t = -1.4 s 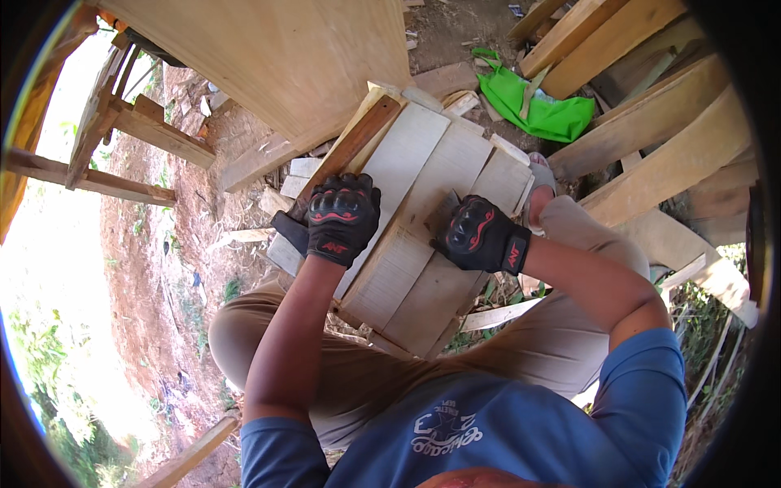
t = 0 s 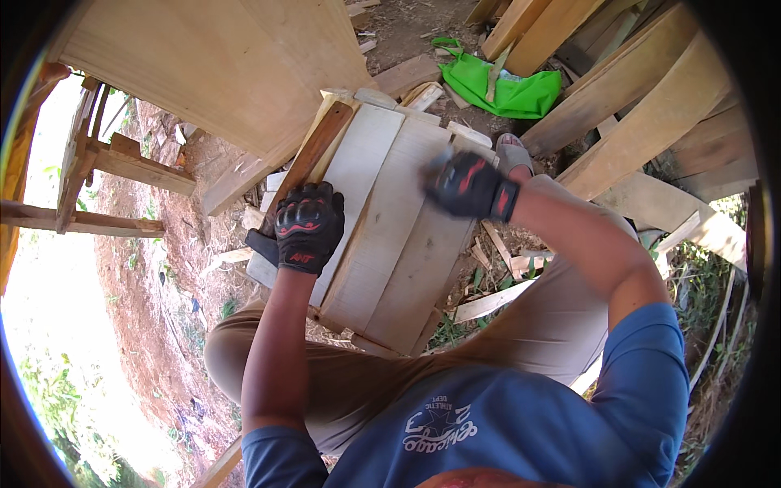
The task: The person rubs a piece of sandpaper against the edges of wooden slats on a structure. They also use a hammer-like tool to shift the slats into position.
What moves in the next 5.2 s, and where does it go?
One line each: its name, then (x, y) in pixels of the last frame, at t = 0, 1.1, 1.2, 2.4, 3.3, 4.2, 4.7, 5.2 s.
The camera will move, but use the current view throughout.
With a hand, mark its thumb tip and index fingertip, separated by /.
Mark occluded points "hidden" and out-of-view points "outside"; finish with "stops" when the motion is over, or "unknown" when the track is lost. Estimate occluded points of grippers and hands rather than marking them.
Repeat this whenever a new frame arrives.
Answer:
reddish-brown folded sandpaper: (437, 168) (469, 179) (464, 193) (461, 194) (474, 160) (494, 113) (480, 114) (467, 116)
right hand: (445, 194)/(449, 191) (469, 202)/(468, 189) (465, 213)/(464, 200) (459, 224)/(472, 221) (486, 185)/(487, 172) (491, 123)/(489, 114) (400, 115)/(411, 114) (413, 116)/(421, 109)

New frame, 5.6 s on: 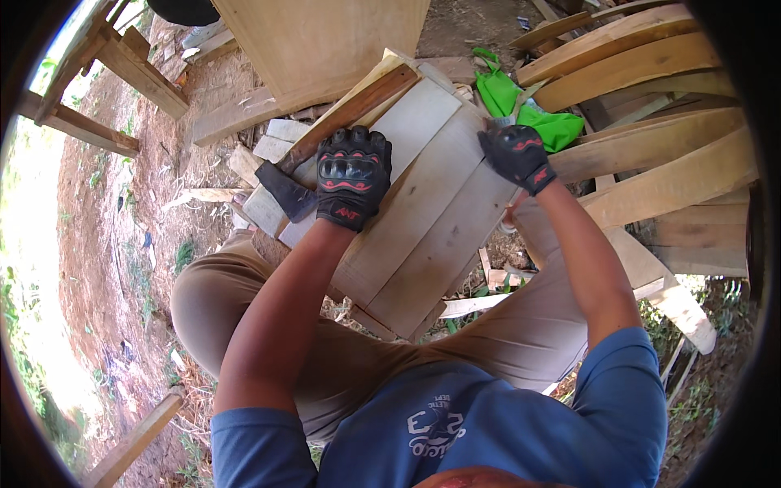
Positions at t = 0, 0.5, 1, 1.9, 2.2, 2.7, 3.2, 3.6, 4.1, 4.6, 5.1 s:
reddish-brown folded sandpaper: (498, 124) hidden hidden hidden hidden (499, 116) (463, 121) (458, 137) (447, 148) (458, 142) (503, 128)
left hand: (383, 147)/(373, 147) (382, 149)/(369, 149) (382, 148)/(370, 149) (384, 146)/(369, 145) (383, 146)/(370, 146) (386, 146)/(373, 144) (432, 135)/(441, 131) (440, 161)/(444, 149) (433, 174)/(438, 144) (439, 167)/(438, 139) (411, 170)/(413, 141)
right hand: (488, 134)/(497, 139) (492, 135)/(496, 133) (498, 137)/(501, 137) (494, 117)/(500, 126) (498, 119)/(502, 127) (507, 100)/(499, 108) (466, 132)/(461, 96) (467, 105)/(447, 119) (447, 114)/(449, 143) (462, 102)/(455, 141) (508, 131)/(511, 130)

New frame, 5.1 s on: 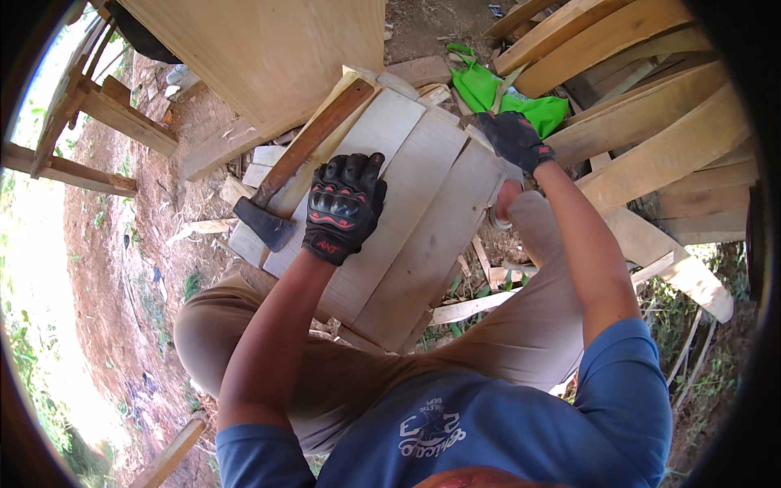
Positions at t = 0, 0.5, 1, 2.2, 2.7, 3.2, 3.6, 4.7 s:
right hand: (483, 127)/(488, 125) (473, 118)/(485, 128) (465, 121)/(473, 119) (462, 98)/(473, 109) (461, 99)/(472, 109) (459, 100)/(469, 109) (468, 97)/(476, 109) (493, 122)/(499, 128)

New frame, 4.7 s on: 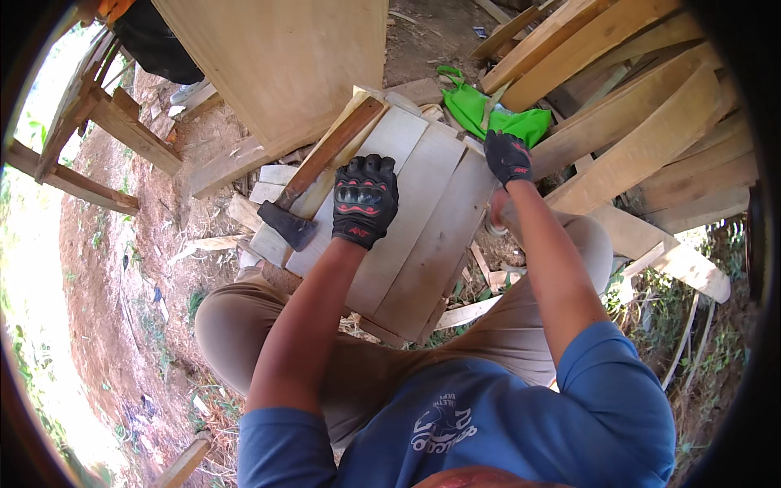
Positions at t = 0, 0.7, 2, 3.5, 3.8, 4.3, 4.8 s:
reddish-brown folded sandpaper: hidden hidden hidden (464, 239) (440, 268) (431, 285) (445, 260)
left hand: (391, 177)/(387, 163) (396, 176)/(392, 162) (384, 174)/(382, 161) (370, 228)/(348, 224) (368, 225)/(348, 219) stops
right hand: (486, 133)/(491, 140) (463, 115)/(471, 123) (478, 127)/(485, 138) (454, 267)/(463, 261) (433, 290)/(442, 284) (432, 293)/(436, 280) (455, 278)/(459, 272)

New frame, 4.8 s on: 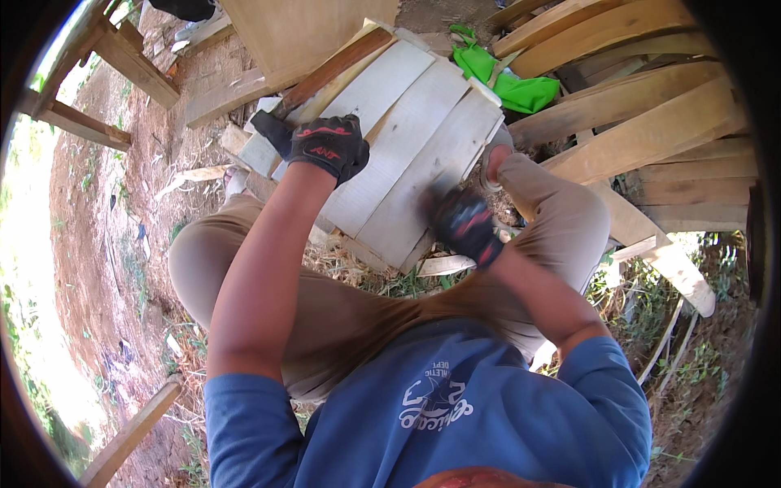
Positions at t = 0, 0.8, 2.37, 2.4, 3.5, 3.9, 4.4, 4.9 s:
reddish-brown folded sandpaper: (437, 193) (455, 156) (458, 140) (447, 149) (472, 92) (556, 79) (483, 101) (450, 93)
right hand: (446, 212)/(450, 207) (453, 163)/(464, 166) (449, 149)/(457, 146) (449, 149)/(456, 146) (470, 101)/(469, 88) (562, 68)/(555, 54) (473, 109)/(477, 102) (433, 102)/(444, 107)

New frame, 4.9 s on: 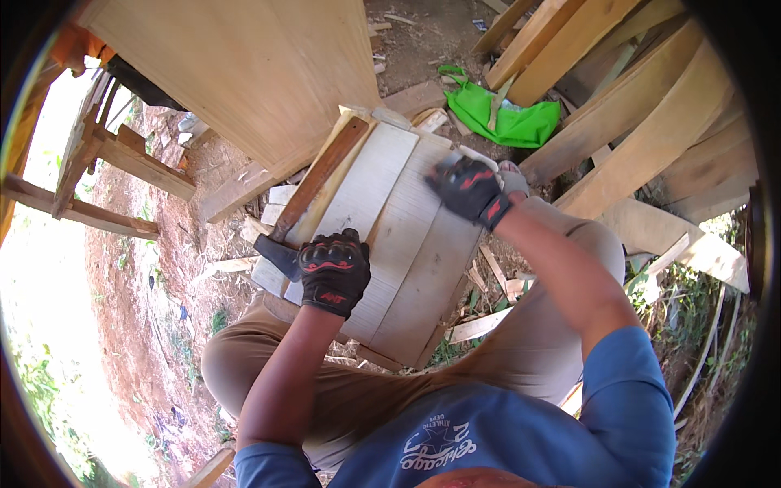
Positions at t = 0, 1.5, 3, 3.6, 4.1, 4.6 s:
reddish-brown folded sandpaper: (444, 168) (424, 158) (432, 138) (430, 144) (403, 189) (421, 162)
left hand: (363, 248)/(348, 250) (370, 228)/(355, 229) (375, 242)/(360, 207) stops
right hand: (428, 184)/(442, 184) (412, 152)/(413, 150) (432, 155)/(433, 145) (428, 167)/(431, 159) (414, 192)/(412, 183) (422, 179)/(423, 174)

